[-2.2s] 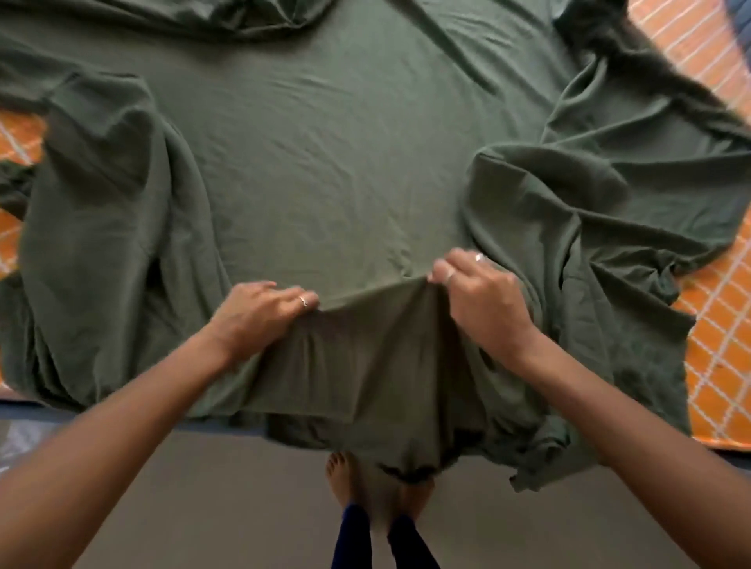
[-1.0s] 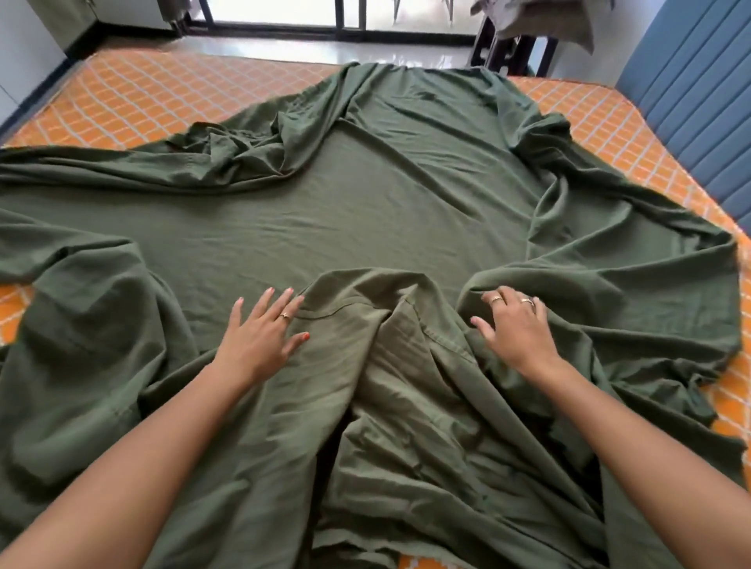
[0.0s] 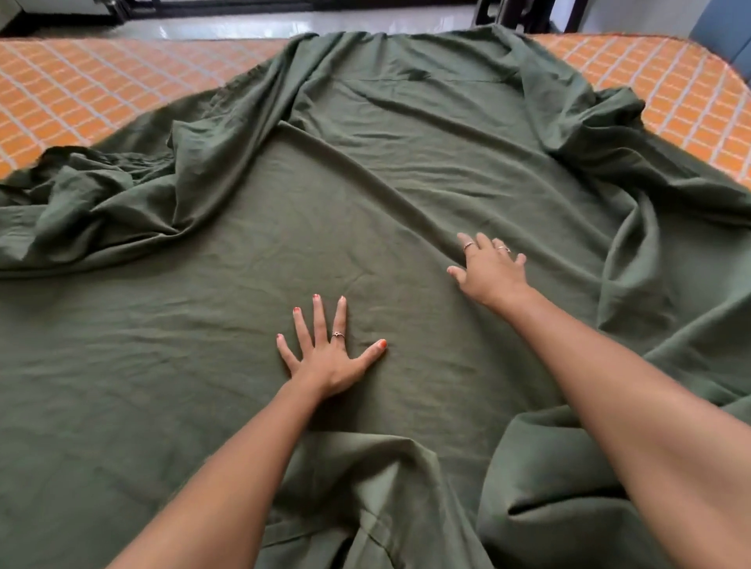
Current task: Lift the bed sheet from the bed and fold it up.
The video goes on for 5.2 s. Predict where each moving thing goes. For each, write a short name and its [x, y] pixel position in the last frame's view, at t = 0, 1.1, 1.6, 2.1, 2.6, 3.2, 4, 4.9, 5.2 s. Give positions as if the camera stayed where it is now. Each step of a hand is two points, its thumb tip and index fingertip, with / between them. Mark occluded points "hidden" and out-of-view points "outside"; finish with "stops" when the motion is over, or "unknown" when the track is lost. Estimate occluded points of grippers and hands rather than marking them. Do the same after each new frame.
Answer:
olive green bed sheet: [375, 287] [402, 355] outside outside outside hidden hidden hidden hidden
left hand: [386, 342]/[343, 297] [386, 412]/[339, 360] outside unknown
right hand: [449, 266]/[464, 233] [431, 424]/[421, 415] [482, 552]/[489, 473] unknown

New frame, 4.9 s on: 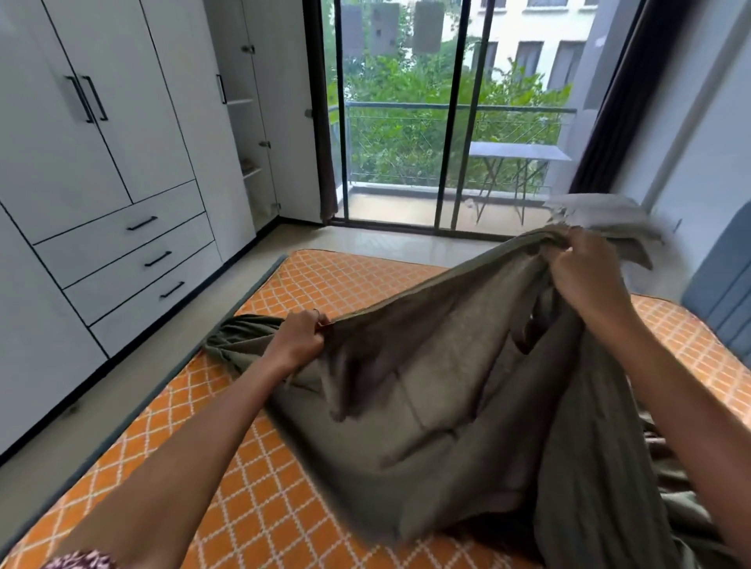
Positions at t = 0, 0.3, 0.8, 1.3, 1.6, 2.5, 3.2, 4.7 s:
olive green bed sheet: [469, 411] [490, 403] [471, 416] [509, 449] [501, 451] [524, 440] [509, 447] [479, 343]
left hand: [317, 333]/[328, 330] [325, 318]/[324, 333] [345, 204]/[337, 220] [602, 316]/[569, 320] [575, 310]/[548, 313] [482, 234]/[460, 258] [609, 337]/[574, 294] unknown
right hand: [546, 241]/[537, 232] [635, 227]/[623, 211] [687, 333]/[678, 315] [595, 301]/[607, 309] [625, 436]/[612, 423] outside [635, 291]/[618, 284] outside

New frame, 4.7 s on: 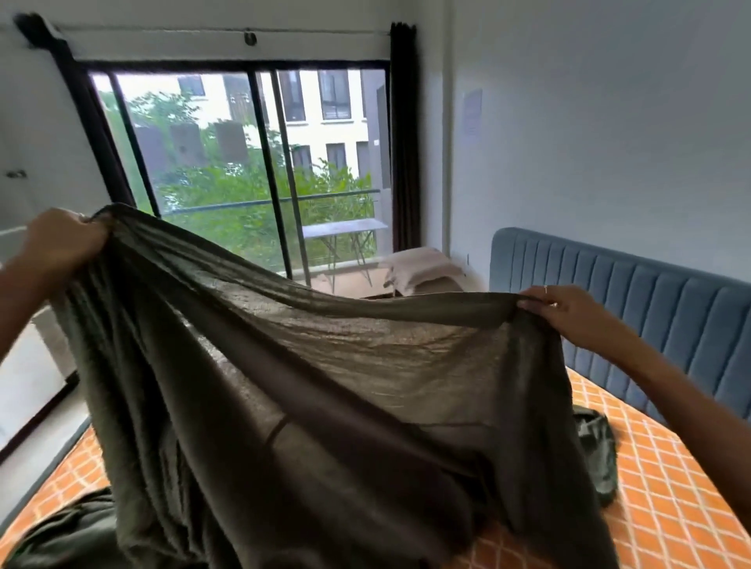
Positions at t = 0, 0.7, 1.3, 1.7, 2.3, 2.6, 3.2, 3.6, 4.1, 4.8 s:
olive green bed sheet: [323, 422] [358, 466] [348, 483] [327, 465] [352, 497] [383, 498] outside outside outside outside
right hand: [521, 302]/[509, 300] [419, 255]/[409, 256] [408, 362]/[403, 355] [469, 414]/[472, 414] [565, 341]/[570, 376] [491, 535]/[498, 563] outside outside outside outside

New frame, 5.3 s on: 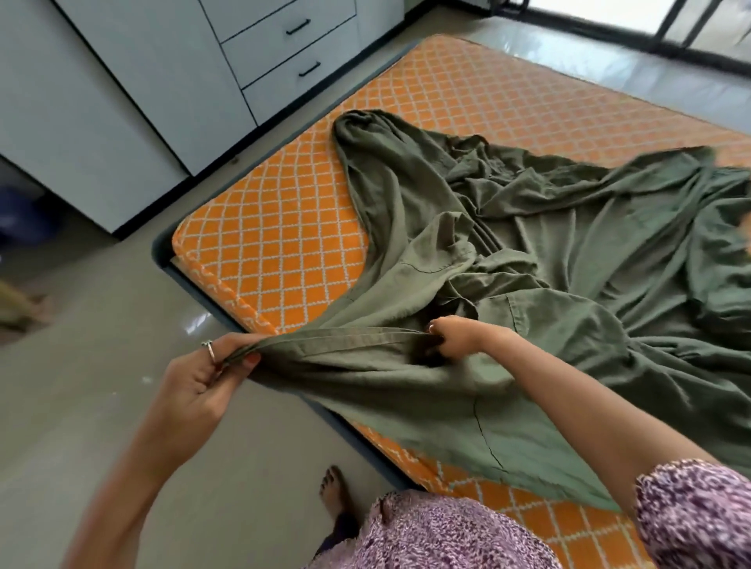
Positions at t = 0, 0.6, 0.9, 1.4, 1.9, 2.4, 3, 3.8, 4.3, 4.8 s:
olive green bed sheet: [516, 305] [546, 218] outside outside [382, 100] [400, 102] outside outside outside [463, 165]
left hand: [258, 355]/[288, 341] outside/[251, 14] unknown
right hand: [432, 351]/[434, 349] outside unknown

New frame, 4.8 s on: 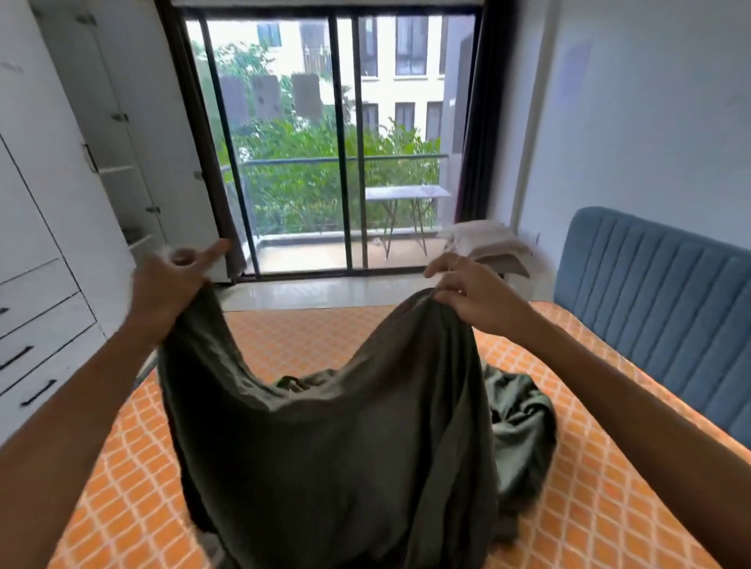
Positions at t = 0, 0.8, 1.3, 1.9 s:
olive green bed sheet: [352, 452] [402, 471] [388, 462] [387, 464]
left hand: [228, 239]/[212, 266] [361, 368]/[386, 367] [322, 360]/[364, 361] [308, 340]/[358, 343]
right hand: [434, 296]/[428, 289] [444, 445]/[447, 446] [395, 451]/[401, 420] [368, 424]/[368, 414]

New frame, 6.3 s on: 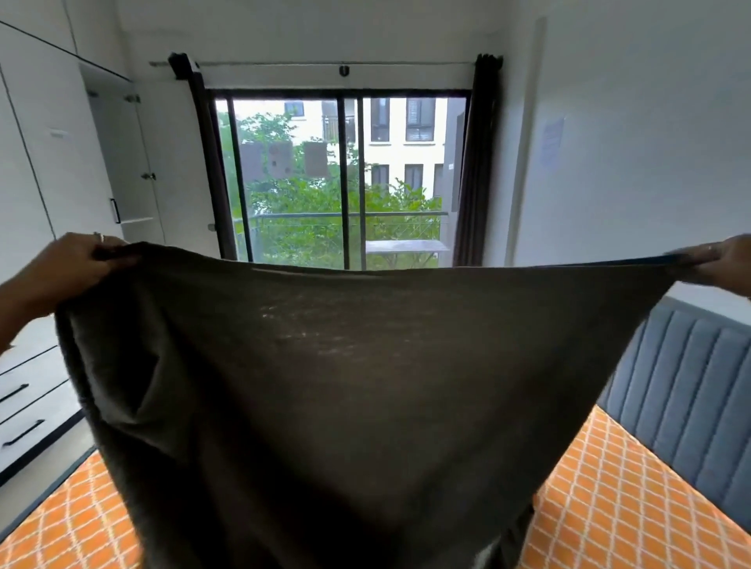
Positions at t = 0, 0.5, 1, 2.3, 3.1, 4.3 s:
olive green bed sheet: [346, 411] [388, 479] [402, 545] outside outside [471, 345]
left hand: [136, 260]/[130, 263] [210, 254]/[199, 276] [436, 330]/[433, 361] [437, 504]/[416, 497] outside [345, 175]/[324, 207]

